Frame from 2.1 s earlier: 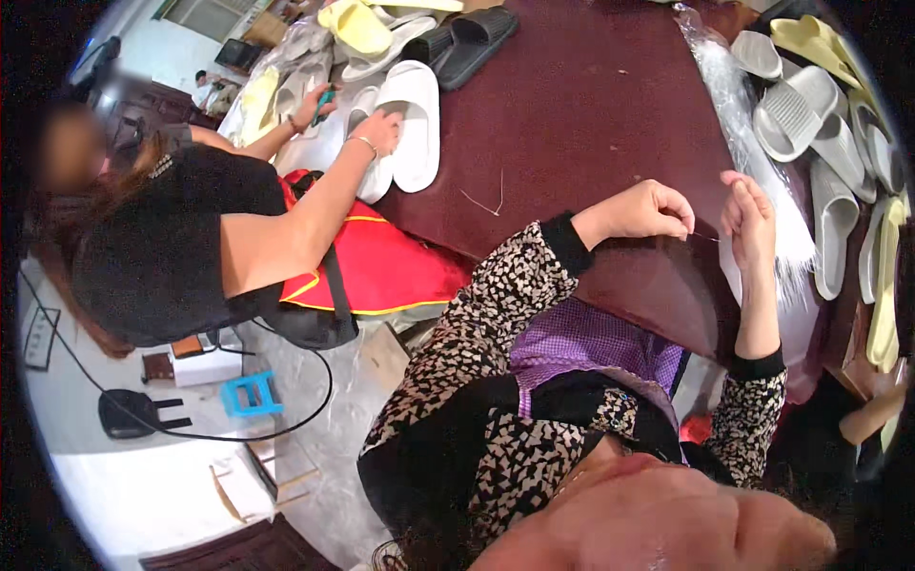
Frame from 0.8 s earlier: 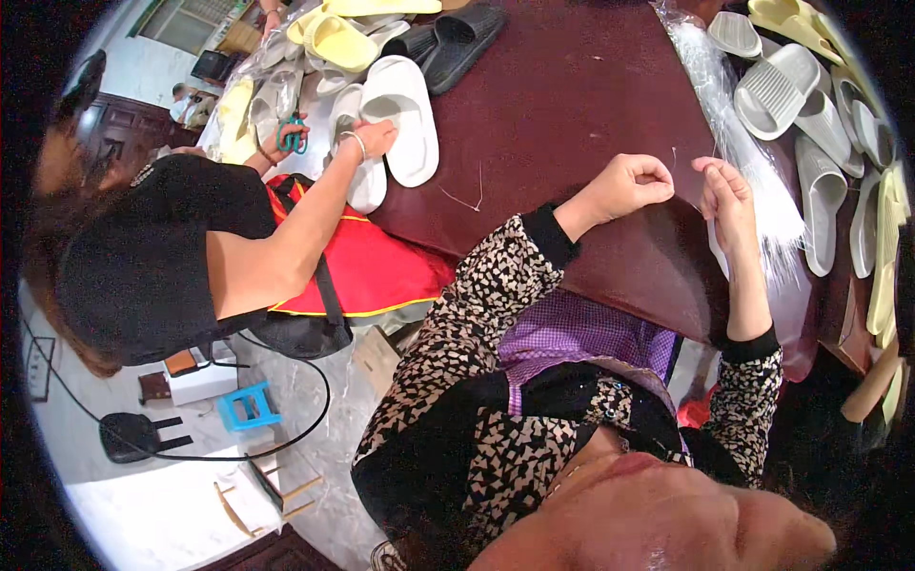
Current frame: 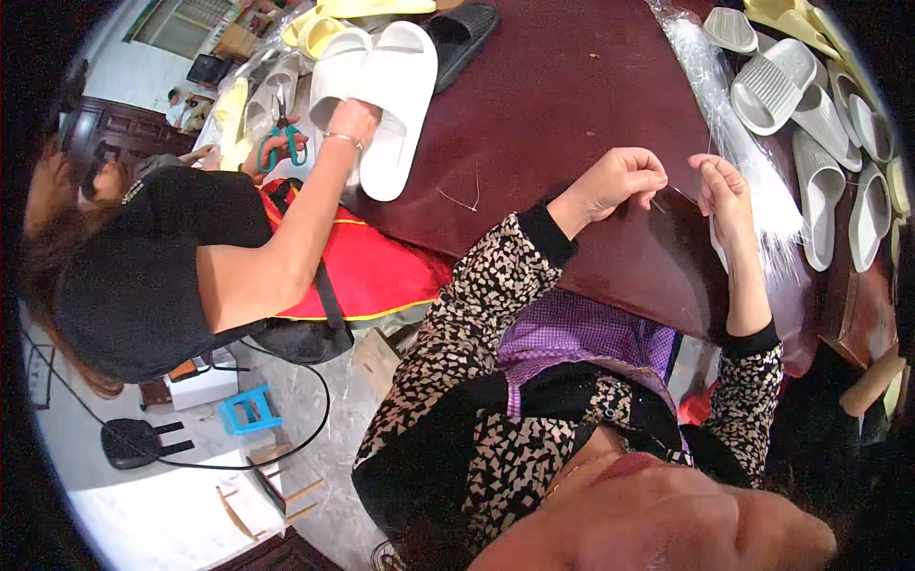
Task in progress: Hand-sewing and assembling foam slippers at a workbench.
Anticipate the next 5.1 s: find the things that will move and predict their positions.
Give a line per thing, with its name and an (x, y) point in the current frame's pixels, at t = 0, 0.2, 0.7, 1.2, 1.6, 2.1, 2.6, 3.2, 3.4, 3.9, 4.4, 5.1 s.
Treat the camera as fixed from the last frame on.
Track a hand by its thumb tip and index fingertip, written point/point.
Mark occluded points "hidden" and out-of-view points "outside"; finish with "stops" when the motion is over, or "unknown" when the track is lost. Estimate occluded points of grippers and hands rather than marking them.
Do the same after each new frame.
black foam slipper: (463, 40) (463, 40) (463, 40) (463, 40) (463, 40) (463, 40) (463, 40) (463, 40) (463, 40) (462, 36) (634, 101) (689, 148)
black foam slipper: (429, 31) (429, 31) (429, 31) (429, 31) (429, 31) (429, 31) (429, 31) (429, 31) (429, 31) (401, 58) (556, 94) (639, 183)
thin clear plastic tie: (686, 196) (687, 195) (687, 194) (687, 191) (692, 166) (691, 165) (705, 156) (705, 154) (700, 156) (698, 161) (701, 153) (726, 158)
left hand: (661, 176)/(661, 181) (662, 180)/(662, 182) (661, 178)/(663, 182) (661, 174)/(662, 178) (659, 168)/(660, 172) (655, 160)/(656, 168) (658, 166)/(664, 165) (551, 84)/(546, 75) (478, 61)/(462, 55) (446, 59)/(420, 59) (597, 127)/(571, 105) (642, 212)/(640, 184)
right hand: (705, 162)/(691, 160) (705, 161)/(692, 159) (706, 161)/(692, 160) (705, 160)/(691, 159) (697, 167)/(682, 168) (694, 168)/(680, 169) (703, 160)/(690, 159) (702, 156)/(691, 155) (700, 157)/(687, 158) (698, 161)/(684, 164) (704, 154)/(690, 154) (723, 145)/(708, 142)

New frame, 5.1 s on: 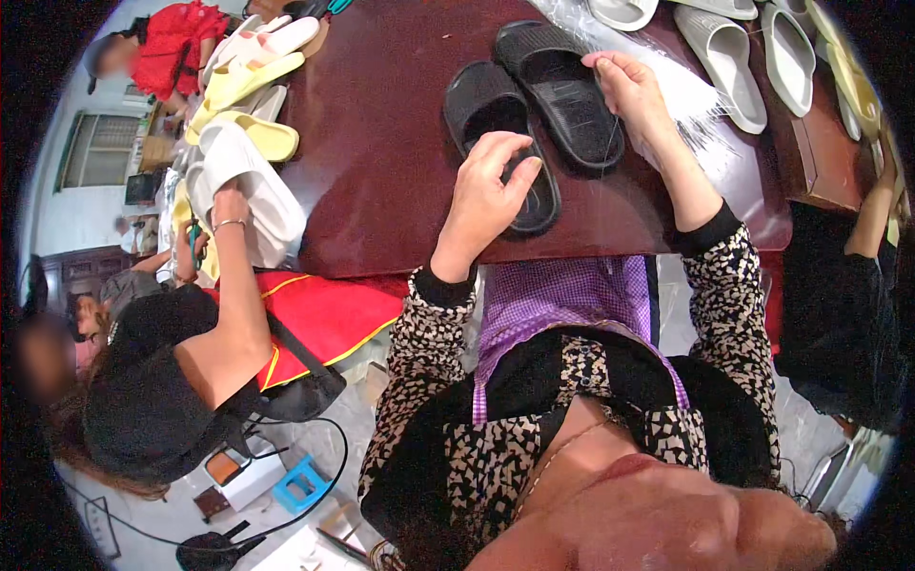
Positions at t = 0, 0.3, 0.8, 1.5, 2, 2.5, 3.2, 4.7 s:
black foam slipper: (560, 94) (560, 94) (560, 94) (560, 94) (560, 94) (574, 91) (589, 127) (598, 170)
black foam slipper: (499, 143) (473, 128) (473, 128) (473, 128) (473, 128) (517, 143) (533, 168) (540, 178)
thin clear plastic tie: (606, 71) (568, 78) (561, 69) (584, 63) (591, 88) (562, 84) (577, 108) (509, 71)
left hand: (535, 164)/(524, 138) (564, 143)/(571, 137) (590, 157)/(599, 156) (588, 174)/(585, 170) (562, 155)/(558, 155) (553, 109)/(541, 112) (565, 133)/(556, 137) (587, 141)/(574, 138)
right hand: (597, 60)/(582, 64) (571, 74)/(553, 77) (567, 71)/(542, 64) (605, 72)/(587, 56) (602, 93)/(593, 82) (568, 65)/(569, 63) (576, 39)/(567, 33) (508, 64)/(506, 63)

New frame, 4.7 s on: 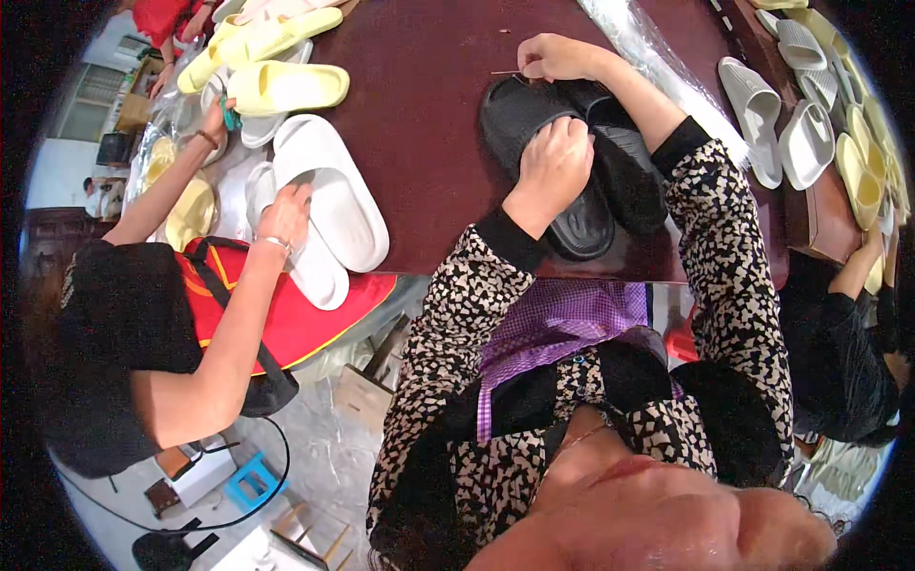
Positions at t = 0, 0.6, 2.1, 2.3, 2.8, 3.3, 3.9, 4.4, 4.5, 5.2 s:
black foam slipper: (546, 166) (529, 149) (529, 175) stops
thin clear plastic tie: (529, 76) (526, 32) (537, 55) (536, 57) (532, 64) (528, 65) (526, 84) (516, 80) (517, 79) (525, 77)
left hand: (591, 140)/(580, 137) (577, 124)/(571, 117) (525, 60)/(529, 61) (527, 58)/(530, 59) (526, 63)/(527, 65) (522, 64)/(523, 68) (513, 82)/(515, 84) (507, 84)/(511, 81) (509, 83)/(512, 82) (520, 80)/(524, 80)
right hand: (527, 74)/(525, 74) (532, 37)/(531, 40) (548, 64)/(547, 67) (546, 66)/(547, 68) (544, 70)/(545, 72) (542, 73)/(543, 75) (537, 83)/(534, 83) (533, 81)/(532, 80) stops

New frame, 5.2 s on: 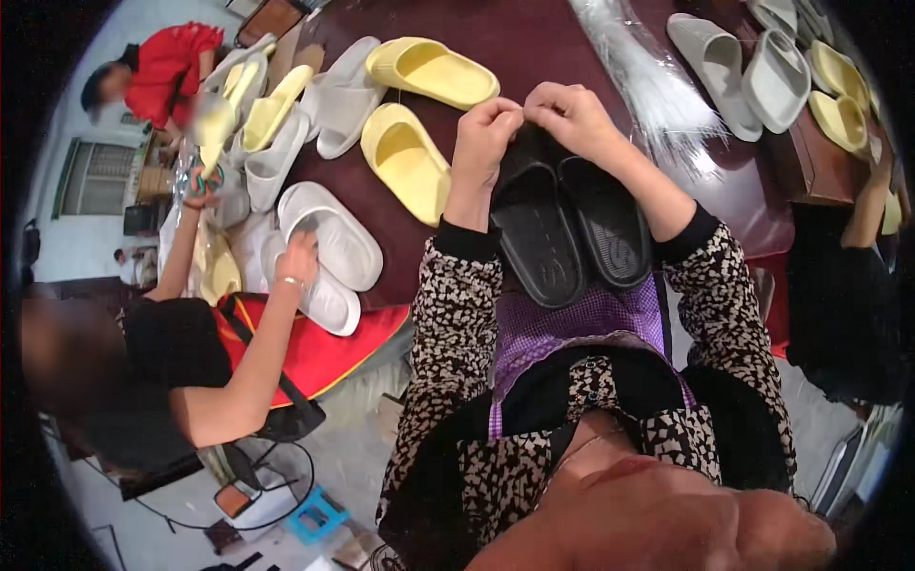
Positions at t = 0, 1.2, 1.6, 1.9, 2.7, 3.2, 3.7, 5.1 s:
black foam slipper: (600, 207) (600, 207) (600, 207) (600, 207) (607, 169) (723, 138) (882, 172) hidden
black foam slipper: (533, 217) (533, 217) (533, 217) (533, 217) (547, 209) (649, 159) (818, 138) hidden
thin clear plastic tie: (523, 110) (529, 108) (527, 107) (531, 104) (523, 111) (507, 112) (528, 137) (637, 201)
left hand: (519, 114)/(523, 111) (519, 105)/(523, 103) (518, 104)/(520, 105) (514, 101)/(517, 101) (503, 105)/(506, 104) (492, 107)/(494, 103) (526, 127)/(529, 126) (637, 207)/(638, 196)
right hand: (530, 113)/(528, 109) (540, 109)/(536, 104) (541, 110)/(537, 100) (551, 97)/(548, 85) (567, 190)/(570, 181) (690, 151)/(691, 151) (810, 72)/(807, 62) (649, 210)/(647, 197)

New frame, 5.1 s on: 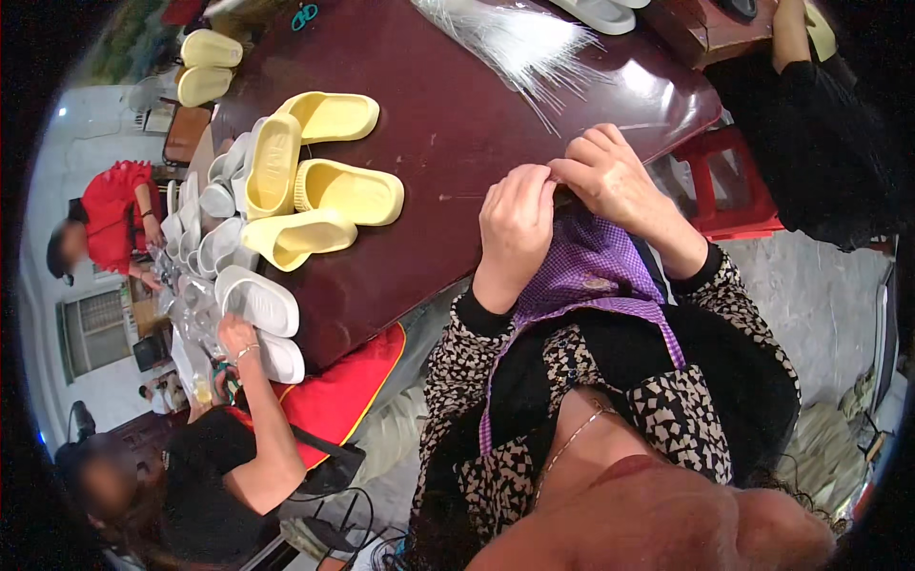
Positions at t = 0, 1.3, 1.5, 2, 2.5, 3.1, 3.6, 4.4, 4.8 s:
thin clear plastic tie: (550, 177) (446, 124) (429, 112) (445, 118) (438, 141) (448, 147) (450, 142) stops
yellow foam slipper: (297, 237) (306, 205) (305, 193) (286, 173) (298, 178) stops
yellow foam slipper: (349, 191) (369, 140) (364, 121) (352, 110) stops
left hand: (552, 184)/(548, 174) (391, 189)/(366, 178) (382, 165)/(362, 153) (353, 136)/(337, 127) (418, 169)/(418, 156) (440, 206)/(441, 198) (445, 192)/(445, 188) (471, 196)/(467, 197) (471, 197)/(468, 194)
right hand: (567, 178)/(560, 168) (471, 123)/(461, 117) (447, 113)/(441, 106) (456, 120)/(453, 114) (458, 131)/(453, 127) stops

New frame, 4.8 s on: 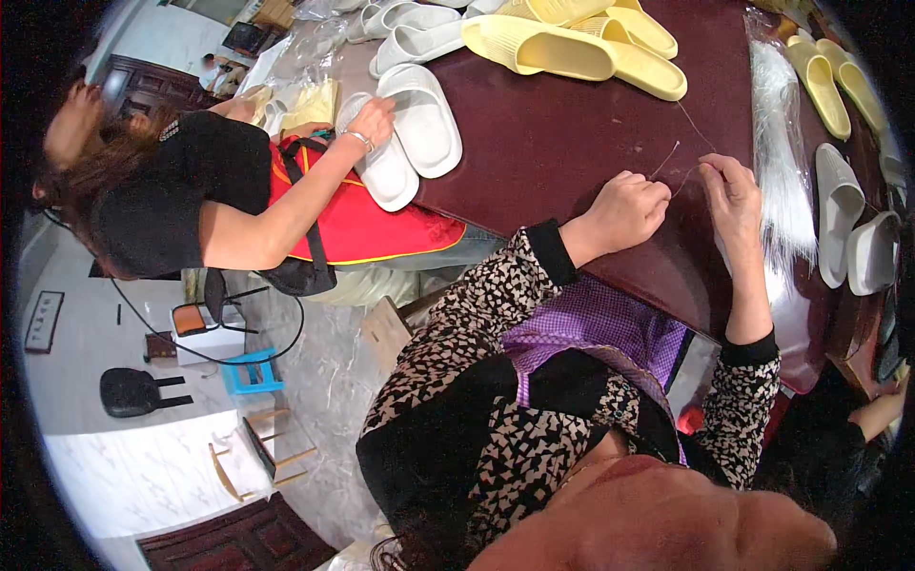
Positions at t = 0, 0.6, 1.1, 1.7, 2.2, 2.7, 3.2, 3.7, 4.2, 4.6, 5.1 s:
thin clear plastic tie: (696, 167) (696, 169) (700, 170) (691, 161) (710, 159) (699, 158) (698, 167) (706, 164) (716, 162) (700, 166) (688, 166)
left hand: (663, 206)/(664, 202) (662, 205)/(663, 203) (706, 213)/(731, 197) (545, 441)/(688, 499) (553, 277)/(681, 358) (391, 309)/(515, 361) outside/(786, 16) outside/(791, 19) (820, 127)/(884, 209) (812, 90)/(877, 188) (863, 214)/(882, 288)
right hand: (708, 167)/(707, 159) (704, 166)/(704, 159) (701, 177)/(701, 176) (701, 175)/(701, 176) (709, 174)/(711, 175) (710, 172)/(712, 172) (712, 177)/(713, 176) (680, 146)/(674, 143) (715, 192)/(713, 184) (714, 175)/(713, 169) (722, 185)/(722, 180)

